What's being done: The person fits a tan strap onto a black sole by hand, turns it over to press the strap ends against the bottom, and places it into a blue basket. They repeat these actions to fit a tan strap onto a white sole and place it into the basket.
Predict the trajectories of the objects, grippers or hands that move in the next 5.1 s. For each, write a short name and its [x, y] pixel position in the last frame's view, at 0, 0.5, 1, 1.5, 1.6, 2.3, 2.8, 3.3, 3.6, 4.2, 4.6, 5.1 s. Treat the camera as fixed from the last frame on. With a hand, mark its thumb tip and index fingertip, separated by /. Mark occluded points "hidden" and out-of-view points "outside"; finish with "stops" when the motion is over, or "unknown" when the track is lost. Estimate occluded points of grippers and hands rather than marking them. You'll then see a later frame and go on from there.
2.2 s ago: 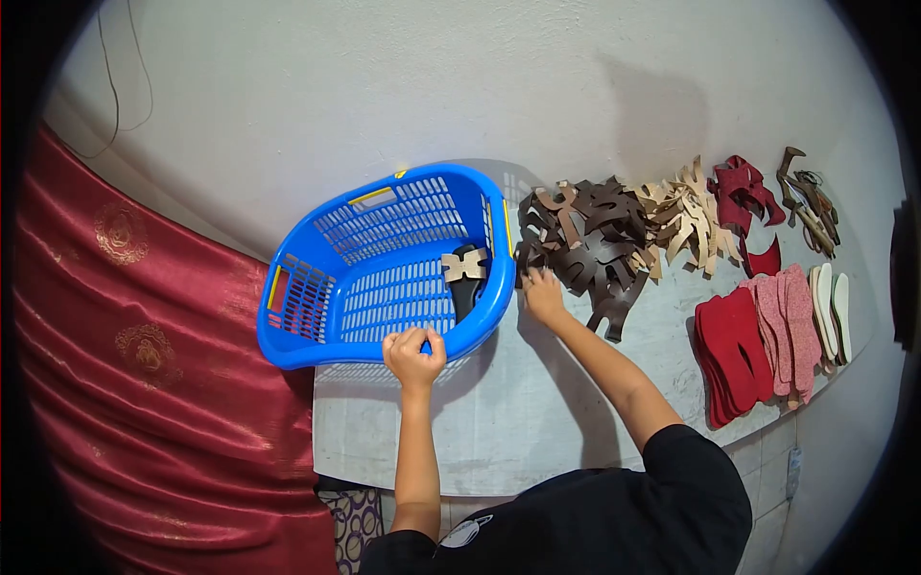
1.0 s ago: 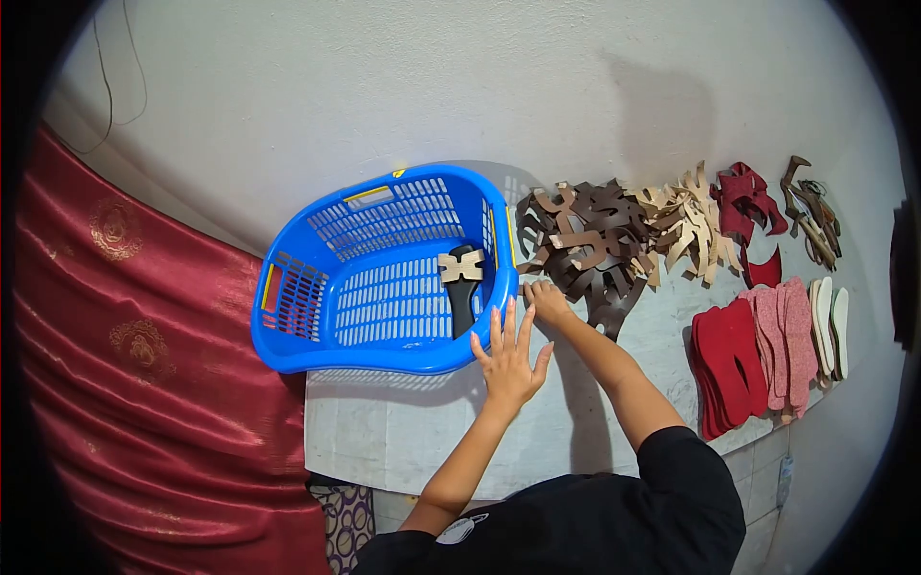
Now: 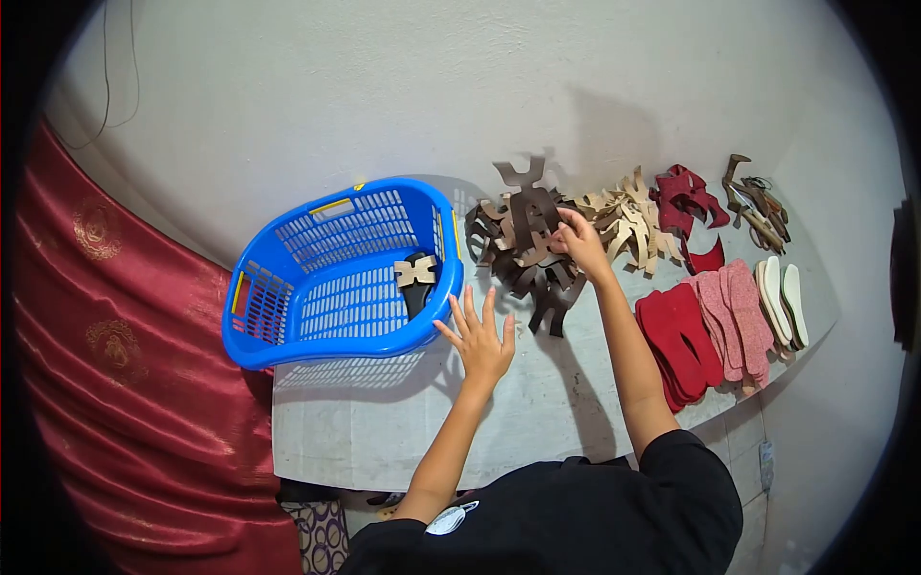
white sole: [793, 303] [793, 303] [793, 303] [793, 303] [789, 303] [785, 300] [781, 291] [705, 292] [651, 307] [644, 301] stops
tan textured H-shaped strap: hidden hidden hidden hidden hidden hidden hidden hidden hidden hidden [649, 237] [679, 217]
dark brown H-shaped strap: [528, 197] [580, 222] hidden hidden hidden hidden hidden hidden hidden hidden hidden hidden
left hand: [511, 319]/[492, 292] [627, 318]/[616, 290] [766, 349]/[771, 322] [789, 347]/[796, 325] [787, 341]/[794, 318] [785, 337]/[794, 325] [795, 308]/[790, 297] [732, 302]/[727, 295] [680, 309]/[677, 303] [668, 298]/[663, 293] stops
right hand: [557, 226]/[556, 212] [638, 329]/[642, 312] [773, 345]/[774, 338] [805, 338]/[814, 332] [800, 336]/[812, 327] [799, 331]/[808, 320] [799, 326]/[809, 315] [754, 336]/[757, 312] [738, 318]/[732, 296] [657, 253]/[650, 246] [645, 247]/[639, 241] [687, 207]/[679, 197]

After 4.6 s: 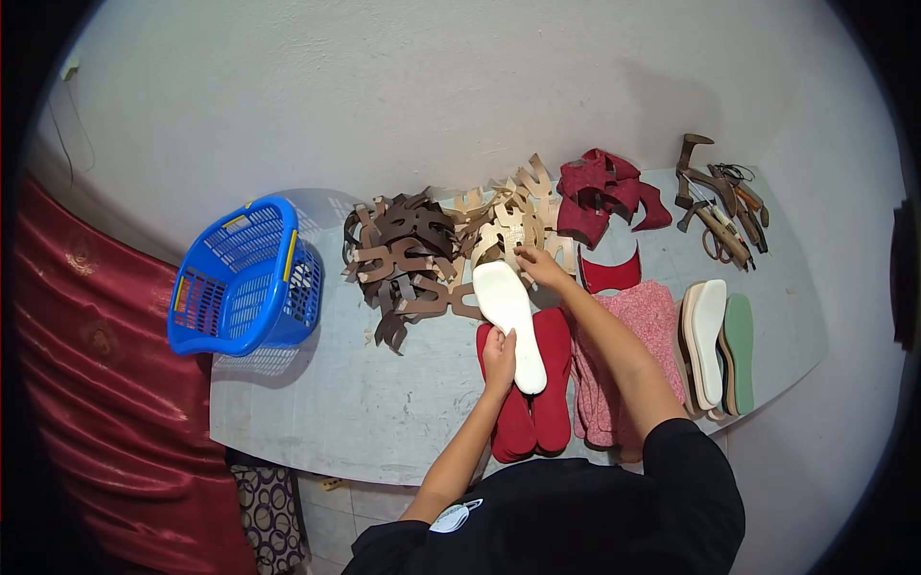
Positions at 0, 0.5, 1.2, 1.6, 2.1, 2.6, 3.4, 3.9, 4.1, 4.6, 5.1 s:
white sole: [511, 325] [512, 326] [569, 384] [566, 399] [563, 400] [568, 408] [567, 403] [577, 412] [575, 416] [567, 419] [567, 422]
tan textured H-shaped strap: [527, 244] [540, 226] [604, 284] [571, 349] [556, 359] [561, 369] [623, 361] [578, 368] [568, 374] [565, 377] [556, 383]
left hand: [512, 331]/[512, 322] [511, 330]/[512, 322] [565, 384]/[570, 369] [560, 400]/[562, 371] [557, 379]/[559, 363] [562, 389]/[563, 373] [530, 380]/[564, 365] [561, 400]/[565, 372] [565, 395]/[564, 372] [562, 392]/[563, 377] [561, 396]/[556, 380]
right hand: [516, 258]/[513, 250] [551, 213]/[545, 199] [668, 329]/[663, 334] [642, 359]/[634, 360] [626, 379]/[628, 362] [584, 396]/[596, 370] [640, 368]/[640, 355] [591, 388]/[579, 384] [585, 396]/[571, 390] [587, 395]/[565, 387] [586, 399]/[561, 395]

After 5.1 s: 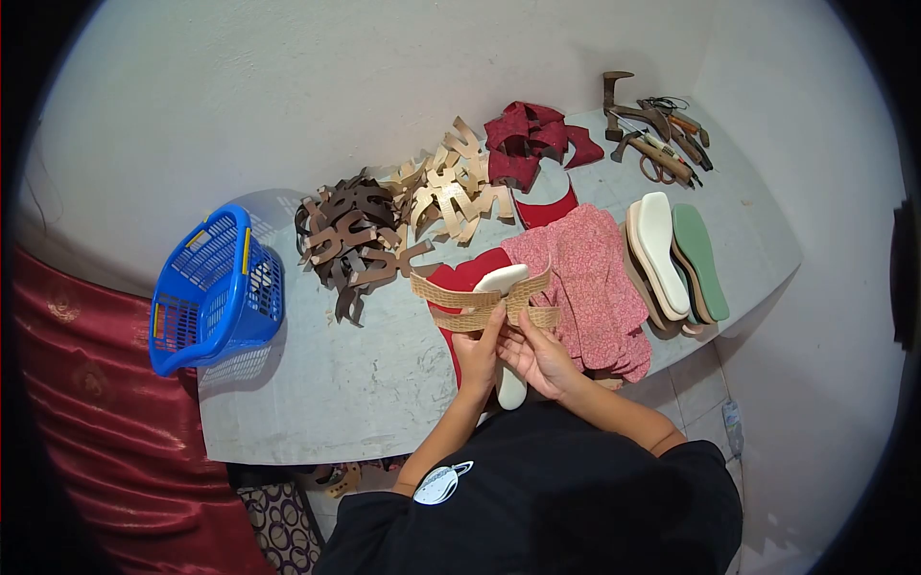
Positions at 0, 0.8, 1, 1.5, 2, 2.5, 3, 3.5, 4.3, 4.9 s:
white sole: [507, 333] [500, 339] [504, 340] [521, 353] [520, 389] [519, 393] [519, 395] [521, 381] stops
tan textured H-shaped strap: [492, 302] [477, 307] [482, 307] [511, 345] [468, 391] [467, 395] [467, 397] [468, 391] [477, 374] [480, 377]
left hand: [498, 312]/[493, 300] [489, 313]/[479, 299] [491, 312]/[481, 298] [520, 352]/[514, 332] [512, 386]/[518, 369] [516, 391]/[520, 373] [514, 395]/[520, 375] [514, 393]/[518, 357] [522, 379]/[522, 354] [525, 383]/[524, 358]
right hand: [526, 312]/[502, 315] [534, 325]/[511, 335] [557, 327]/[546, 324] [549, 347]/[598, 279] [552, 406]/[553, 366] [553, 413]/[550, 388] [552, 415]/[554, 394] [545, 395]/[547, 373] [543, 389]/[552, 366] [548, 389]/[557, 375]

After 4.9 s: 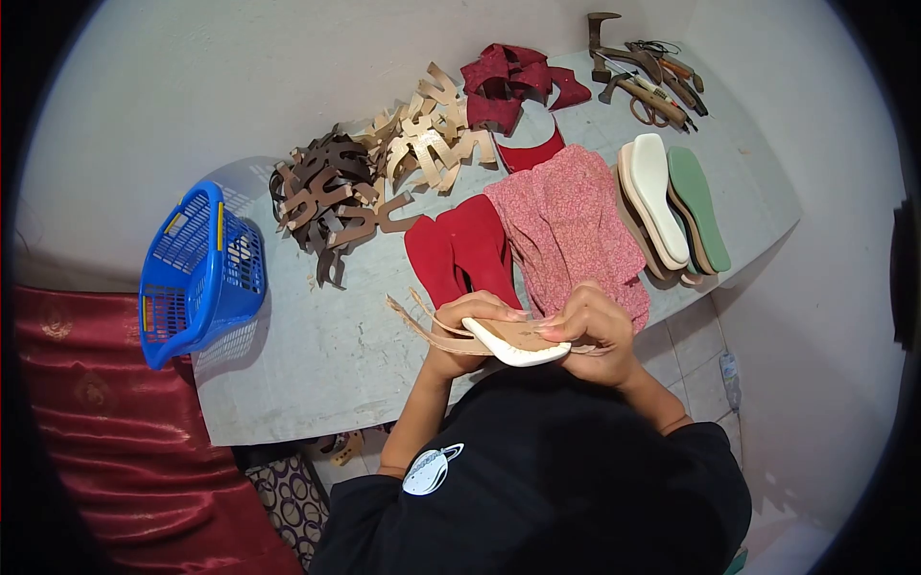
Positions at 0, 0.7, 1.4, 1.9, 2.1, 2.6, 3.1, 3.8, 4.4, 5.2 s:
white sole: [515, 341] [533, 300] [516, 268] [525, 289] [528, 295] [530, 292] [530, 290] [512, 303] [516, 259] [503, 264]
tan textured H-shaped strap: [460, 341] [486, 300] [476, 304] [509, 327] [513, 334] [514, 324] [500, 316] [495, 319] [498, 288] [467, 304]
left hand: [513, 344]/[510, 316] [497, 338]/[336, 300] [472, 328]/[463, 287] [491, 360]/[497, 341] [494, 366]/[504, 348] [493, 367]/[519, 336] [496, 334]/[511, 316] [495, 332]/[487, 336] [493, 323]/[498, 289] [400, 275]/[447, 267]
right hand: [539, 352]/[547, 336] [577, 316]/[599, 293] [554, 309]/[550, 315] [564, 333]/[557, 335] [564, 339]/[562, 344] [561, 333]/[557, 337] [560, 331]/[553, 333] [545, 329]/[538, 333] [539, 315]/[537, 312] [531, 322]/[524, 330]

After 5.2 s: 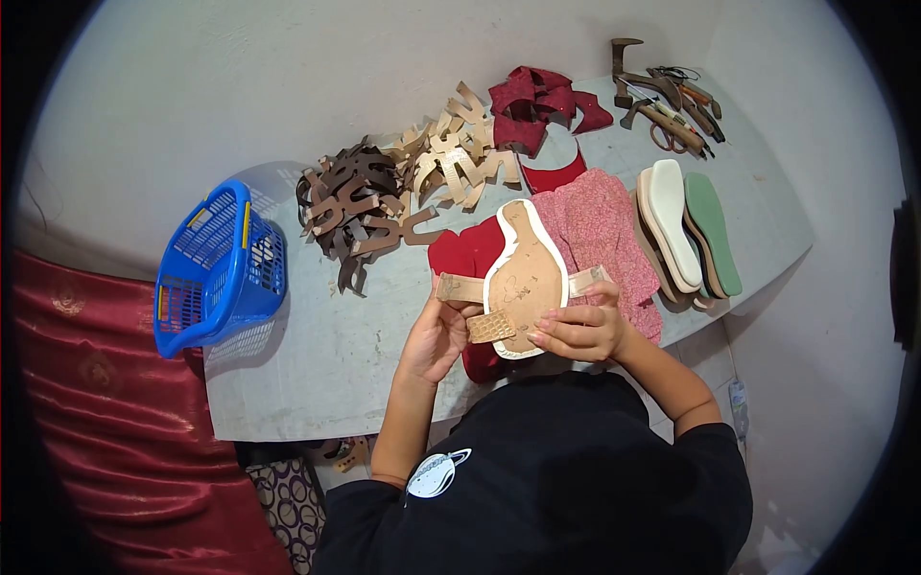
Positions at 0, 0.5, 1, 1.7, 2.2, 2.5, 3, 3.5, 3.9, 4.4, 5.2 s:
white sole: [525, 277] [528, 274] [523, 273] [518, 270] [513, 269] [510, 263] [465, 240] [470, 234] [465, 236] [453, 235] [465, 248]
tan textured H-shaped strap: [489, 313] [474, 305] [485, 304] [486, 304] [485, 305] [480, 307] [487, 285] [501, 286] [504, 289] [505, 290] [515, 283]
left hand: [426, 283]/[471, 277] [446, 277]/[485, 287] [483, 291]/[498, 289] [489, 288]/[499, 286] [492, 291]/[502, 290] [489, 296]/[498, 291] [461, 273]/[464, 266] [474, 277]/[473, 268] [480, 285]/[475, 274] [482, 289]/[474, 273] [502, 296]/[484, 264]
right hand: [548, 334]/[541, 341] [545, 334]/[542, 339] [541, 335]/[540, 339] [537, 336]/[532, 335] [538, 335]/[530, 334] [537, 337]/[530, 336] [526, 345]/[520, 321] [513, 302]/[526, 295] [511, 301]/[536, 280] [512, 297]/[524, 252] [511, 299]/[523, 256]

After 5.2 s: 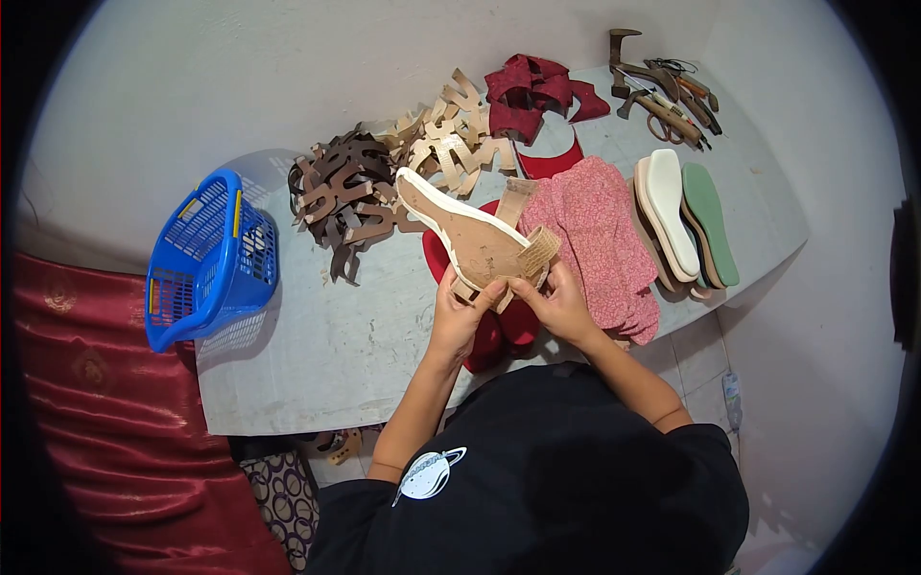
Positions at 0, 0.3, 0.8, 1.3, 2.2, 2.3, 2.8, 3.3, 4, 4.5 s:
white sole: [463, 233] [462, 235] [482, 219] [484, 210] [486, 213] [488, 210] stops
left hand: [501, 282]/[482, 250] [503, 285]/[485, 255] [509, 302]/[497, 251] [482, 259]/[490, 249] [479, 257]/[480, 236] [484, 256]/[459, 226] [499, 262]/[482, 242] [486, 263]/[481, 243] [491, 266]/[470, 247] [485, 260]/[479, 255]
right hand: [511, 284]/[522, 241] [507, 293]/[507, 265] [526, 270]/[519, 254] [508, 282]/[510, 257] [508, 282]/[510, 261] [511, 281]/[514, 259] [517, 278]/[520, 256] [515, 283]/[520, 257] stops

